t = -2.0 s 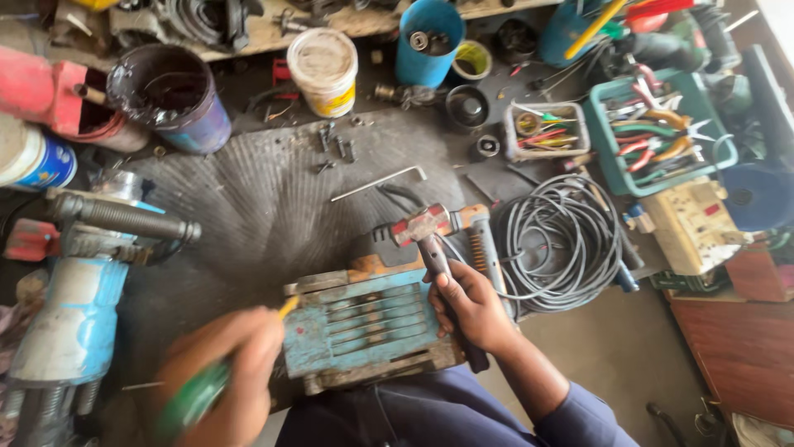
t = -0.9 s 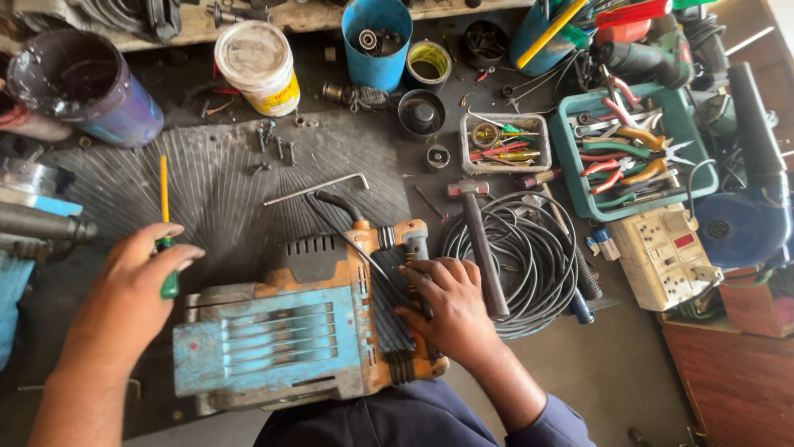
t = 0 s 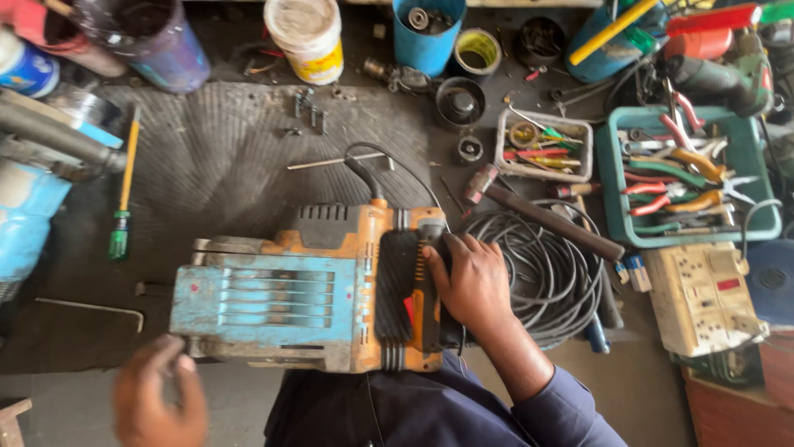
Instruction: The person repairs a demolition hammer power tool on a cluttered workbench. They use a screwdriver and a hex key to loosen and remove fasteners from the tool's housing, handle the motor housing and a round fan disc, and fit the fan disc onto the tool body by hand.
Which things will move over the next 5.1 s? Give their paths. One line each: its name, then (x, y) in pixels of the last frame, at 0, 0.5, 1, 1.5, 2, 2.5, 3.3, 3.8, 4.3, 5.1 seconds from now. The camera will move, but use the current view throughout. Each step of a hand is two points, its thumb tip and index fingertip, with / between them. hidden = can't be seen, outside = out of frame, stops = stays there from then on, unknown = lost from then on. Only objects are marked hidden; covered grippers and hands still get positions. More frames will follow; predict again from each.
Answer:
orange and blue demolition hammer body with cord: (310, 296) (323, 291) (337, 274) (350, 271) (336, 287) (336, 287) (312, 282) (312, 293) (333, 270) (335, 254)
left hand: (183, 356)/(174, 341) (232, 370)/(205, 351) (261, 345)/(249, 328) (236, 372)/(238, 356) (227, 383)/(238, 370) (240, 386)/(253, 370) (282, 374)/(257, 341) (354, 364)/(295, 326) (371, 365)/(345, 320) (377, 359)/(359, 318)
right hand: (429, 252)/(447, 242) (434, 238)/(421, 244) (441, 220)/(453, 203) (454, 294)/(466, 272) outside/(612, 370) outside (405, 226)/(411, 186) (414, 361)/(403, 321) (420, 271)/(426, 272) (427, 236)/(433, 242)

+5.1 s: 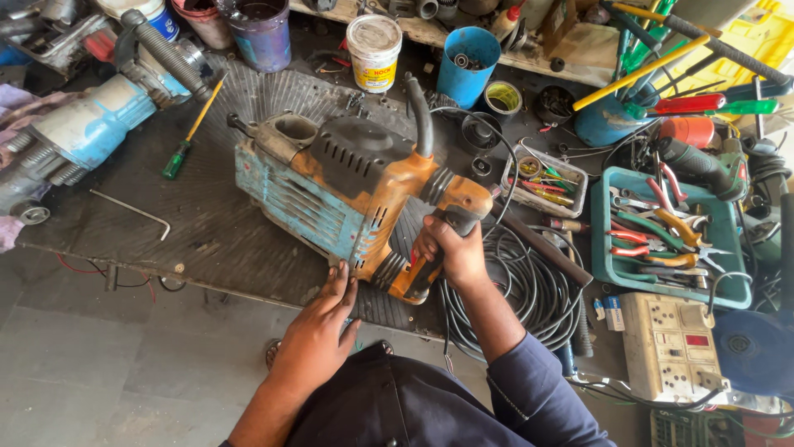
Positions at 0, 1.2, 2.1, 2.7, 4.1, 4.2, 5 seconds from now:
orange and blue demolition hammer body with cord: (354, 199) (385, 196) (335, 227) (303, 208) (296, 237) (297, 228) (300, 207)
left hand: (358, 323)/(354, 278) (368, 332)/(364, 307) (294, 306)/(300, 284) (316, 206)/(317, 126) (262, 272)/(252, 240) (266, 265)/(257, 236) (273, 256)/(263, 216)
right hand: (430, 218)/(434, 226) (450, 194)/(450, 201) (400, 298)/(401, 290) (363, 306)/(366, 297) (356, 325)/(383, 302) (361, 332)/(402, 285) (404, 274)/(401, 280)

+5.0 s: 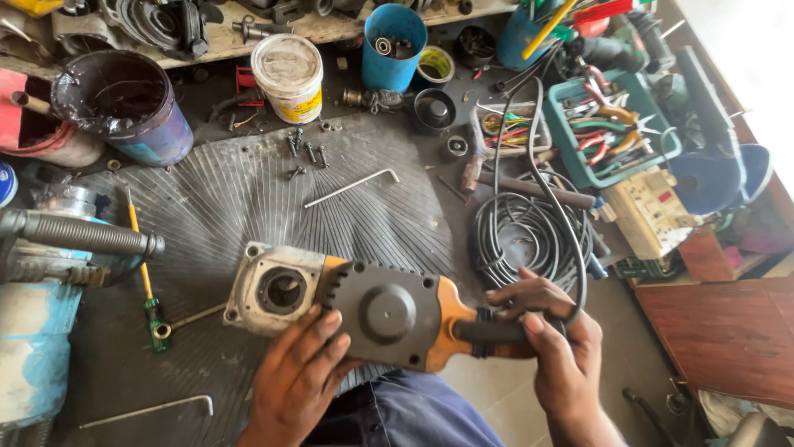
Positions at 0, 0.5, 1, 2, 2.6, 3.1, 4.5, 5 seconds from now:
orange and blue demolition hammer body with cord: (385, 313) (391, 312) (388, 317) (386, 321) (385, 319) (388, 317) (375, 348) (376, 346)
long silver hex key: (149, 410) (149, 410) (149, 410) (149, 410) (149, 410) (149, 410) hidden (268, 258)
left hand: (356, 358)/(341, 338) (341, 367)/(349, 350) (347, 380)/(350, 372) (353, 389)/(352, 383) (349, 386)/(348, 381) (339, 376)/(343, 365) (311, 371)/(313, 345) (330, 338)/(341, 330)
right hand: (532, 320)/(514, 319) (558, 315)/(525, 305) (570, 308)/(544, 325) (568, 296)/(536, 322) (569, 296)/(534, 324) (572, 310)/(535, 328) (555, 379)/(518, 374) (554, 371)/(513, 369)

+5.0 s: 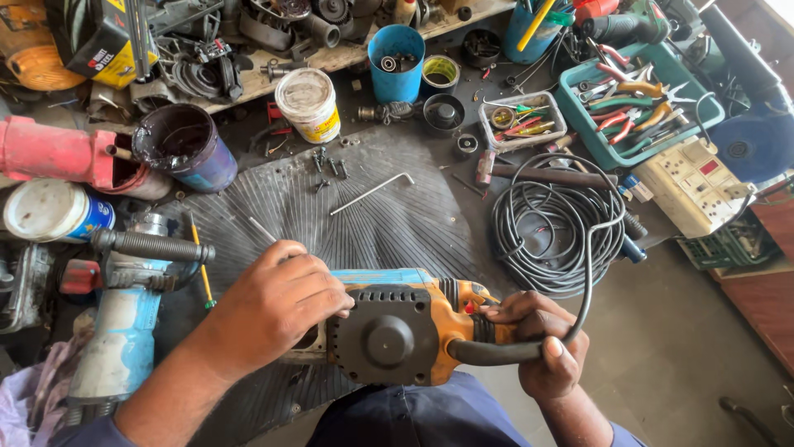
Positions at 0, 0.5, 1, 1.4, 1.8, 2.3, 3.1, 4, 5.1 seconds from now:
orange and blue demolition hammer body with cord: (387, 327) (391, 296) (390, 288) (387, 290) (391, 288) (387, 291) (398, 313) (398, 307) (389, 289)
long silver hex key: (280, 248) (314, 189) (306, 238) (385, 297) (408, 294) (360, 256) (302, 248) (343, 233) (361, 237)
left hand: (335, 313)/(344, 305) (345, 253)/(350, 256) (268, 234)/(266, 224) (382, 373)/(389, 332) (362, 273)/(374, 259) (295, 269)/(297, 248) (262, 277)/(271, 245) (350, 255)/(353, 220) (361, 234)/(325, 221)
right hand: (553, 340)/(523, 346) (545, 275)/(503, 288) (541, 261)/(504, 276) (537, 264)/(497, 281) (532, 260)/(492, 273) (533, 264)/(491, 277) (517, 289)/(512, 290) (518, 283)/(518, 288) (359, 243)/(358, 237)

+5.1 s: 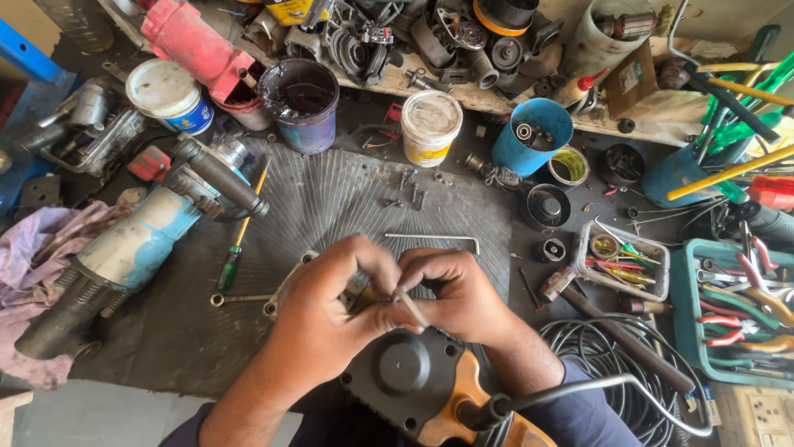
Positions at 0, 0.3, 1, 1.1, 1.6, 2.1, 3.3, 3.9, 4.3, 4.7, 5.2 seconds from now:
long silver hex key: (407, 304) (390, 300) (400, 288) (389, 288) (378, 324) (287, 397) (364, 397) (389, 375) (395, 396) (376, 360) (365, 357)
left hand: (411, 311)/(384, 274) (417, 309)/(402, 284) (403, 302)/(406, 279) (413, 302)/(397, 277) (388, 311)/(388, 303) (307, 377)/(321, 372) (353, 408)/(357, 399) (369, 404)/(352, 376) (344, 407)/(376, 382) (356, 389)/(367, 361) (355, 376)/(369, 354)
right hand: (400, 305)/(402, 297) (398, 304)/(401, 299) (392, 306)/(386, 300) (392, 310)/(387, 300) (393, 310)/(381, 297) (424, 316)/(402, 297) (351, 399)/(355, 414) (374, 422)/(419, 398) (362, 396)/(359, 397) (344, 392)/(341, 367) (347, 378)/(346, 347)

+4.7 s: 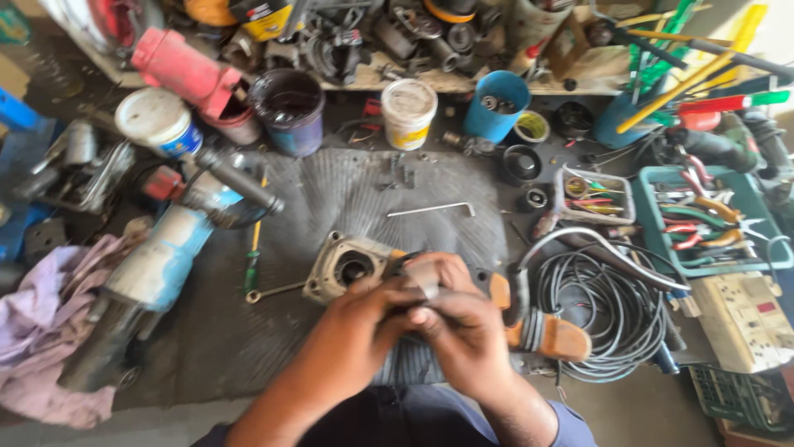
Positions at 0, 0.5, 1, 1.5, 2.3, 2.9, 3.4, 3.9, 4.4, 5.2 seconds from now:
long silver hex key: (423, 289) (412, 291) (406, 307) (410, 303) (421, 296) (426, 291) (404, 285) (430, 321) (485, 333) (513, 336)
left hand: (409, 323)/(414, 294) (404, 314)/(413, 291) (411, 317)/(398, 300) (401, 318)/(402, 296) (405, 320)/(398, 292) (407, 317)/(398, 293) (401, 318)/(402, 292) (410, 329)/(412, 304) (464, 353)/(460, 336) (510, 379)/(473, 323)
right hand: (405, 317)/(397, 298) (404, 307)/(397, 282) (401, 309)/(394, 290) (400, 315)/(398, 294) (402, 312)/(395, 288) (403, 312)/(396, 286) (399, 318)/(398, 291) (411, 333)/(418, 309) (465, 352)/(487, 326) (518, 358)/(501, 335)

